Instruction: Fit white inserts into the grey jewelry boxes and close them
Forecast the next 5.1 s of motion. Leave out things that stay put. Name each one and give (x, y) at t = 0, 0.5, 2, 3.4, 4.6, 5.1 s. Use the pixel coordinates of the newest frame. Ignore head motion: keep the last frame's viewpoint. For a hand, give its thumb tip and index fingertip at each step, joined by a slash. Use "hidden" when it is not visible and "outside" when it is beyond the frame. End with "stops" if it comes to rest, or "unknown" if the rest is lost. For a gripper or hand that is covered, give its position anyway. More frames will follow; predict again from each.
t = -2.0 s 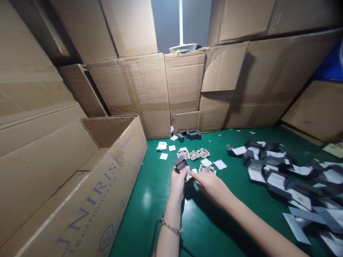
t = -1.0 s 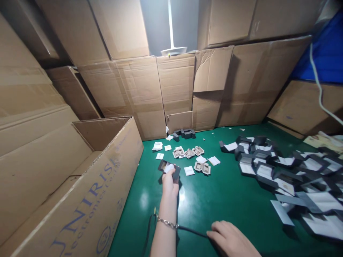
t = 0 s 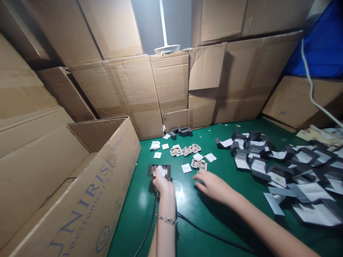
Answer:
grey jewelry box: (160, 171) (163, 162) (187, 148) hidden (175, 162) (175, 163)
white square lid insert: (186, 168) (186, 170) (194, 135) (182, 146) hidden hidden
white hinged cushion insert: (199, 165) (199, 165) (199, 165) (199, 165) (196, 162) (194, 149)
left hand: (157, 167)/(156, 167) (167, 164)/(162, 163) (187, 150)/(182, 139) unknown
right hand: (197, 184)/(193, 182) (187, 167)/(187, 165) (196, 133)/(194, 129) (184, 146)/(184, 147) (196, 172)/(196, 160) (192, 157)/(190, 148)

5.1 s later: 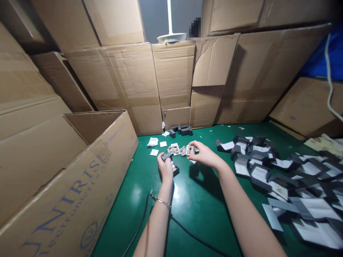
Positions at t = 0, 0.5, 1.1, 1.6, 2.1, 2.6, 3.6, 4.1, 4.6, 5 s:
grey jewelry box: (171, 163) (160, 157) stops
white hinged cushion insert: (191, 151) (192, 141) (187, 140) (174, 142) (167, 141) (174, 140) (184, 144) stops
left hand: (168, 159)/(164, 153) (192, 145)/(187, 137) (188, 143)/(182, 138) (170, 139)/(166, 137) (163, 140)/(160, 138) (172, 138)/(168, 132) (188, 150)/(182, 136) (188, 147)/(184, 137) (182, 144)/(188, 143) (183, 145)/(187, 144)
right hand: (188, 158)/(188, 148) (193, 141)/(192, 135) (188, 141)/(186, 136) (188, 144)/(189, 131) (116, 247)/(122, 243) (162, 207)/(149, 201) (187, 150)/(181, 138) (185, 153)/(177, 144) (188, 154)/(178, 144) (188, 153)/(183, 137)

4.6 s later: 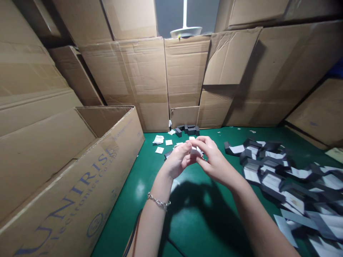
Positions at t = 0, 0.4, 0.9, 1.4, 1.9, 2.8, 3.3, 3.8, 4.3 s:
grey jewelry box: (168, 156) (168, 156) (168, 156) (168, 156) (168, 156) (177, 158) (179, 161) (182, 167) hidden
left hand: (191, 143)/(198, 144) (192, 145)/(196, 144) (194, 145)/(199, 141) (193, 148)/(197, 141) (188, 147)/(181, 135) (184, 166)/(167, 147) (183, 148)/(198, 142) (195, 152)/(189, 134) (201, 160)/(196, 139)
right hand: (197, 155)/(186, 143) (197, 154)/(192, 137) (195, 152)/(196, 138) (197, 157)/(194, 140) (198, 152)/(197, 139) (192, 153)/(190, 143) (197, 160)/(191, 141) (197, 155)/(195, 135) (198, 160)/(196, 138)

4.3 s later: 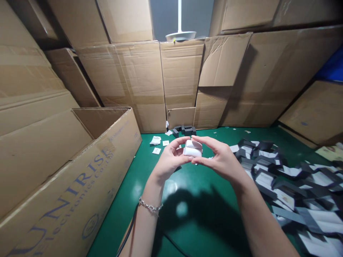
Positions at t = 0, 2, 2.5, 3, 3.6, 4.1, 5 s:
grey jewelry box: hidden hidden (172, 155) (178, 144) (187, 143) stops
white square lid insert: hidden hidden (170, 152) (176, 141) hidden hidden (186, 140)
right hand: (191, 160)/(190, 138) (195, 151)/(192, 139) (195, 149)/(193, 138) (191, 148)/(197, 135) (192, 152)/(192, 137) (192, 153)/(192, 140) (200, 139)/(196, 138)

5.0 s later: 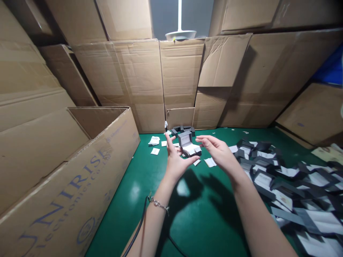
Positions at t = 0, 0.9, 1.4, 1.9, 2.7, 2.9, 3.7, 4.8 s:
grey jewelry box: (189, 144) (188, 147) (183, 146) (180, 145) (187, 145) (187, 143) (182, 142) (180, 143)
white hinged cushion insert: (192, 149) (187, 154) (184, 151) (181, 150) (186, 145) (185, 146) (181, 146) (181, 147)
left hand: (198, 157)/(163, 134) (198, 163)/(169, 130) (191, 161)/(160, 128) (190, 158)/(163, 128) (188, 153)/(163, 132) (187, 153)/(164, 132) (190, 153)/(161, 132) (189, 151)/(160, 130)
right hand: (201, 139)/(196, 139) (189, 156)/(186, 155) (190, 153)/(187, 151) (187, 151)/(185, 150) (182, 157)/(177, 152) (183, 156)/(179, 144) (189, 155)/(179, 146) (187, 152)/(181, 148)

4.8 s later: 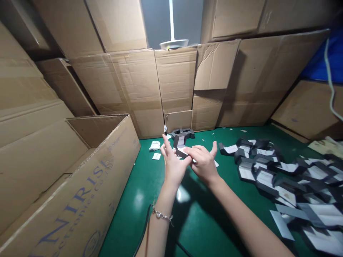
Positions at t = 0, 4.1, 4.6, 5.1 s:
grey jewelry box: (181, 146) (239, 179) stops
white square lid insert: hidden (163, 135) (165, 136) (174, 135)
right hand: (189, 155)/(183, 152) (163, 151)/(169, 154) (168, 137)/(168, 139) (179, 134)/(178, 136)

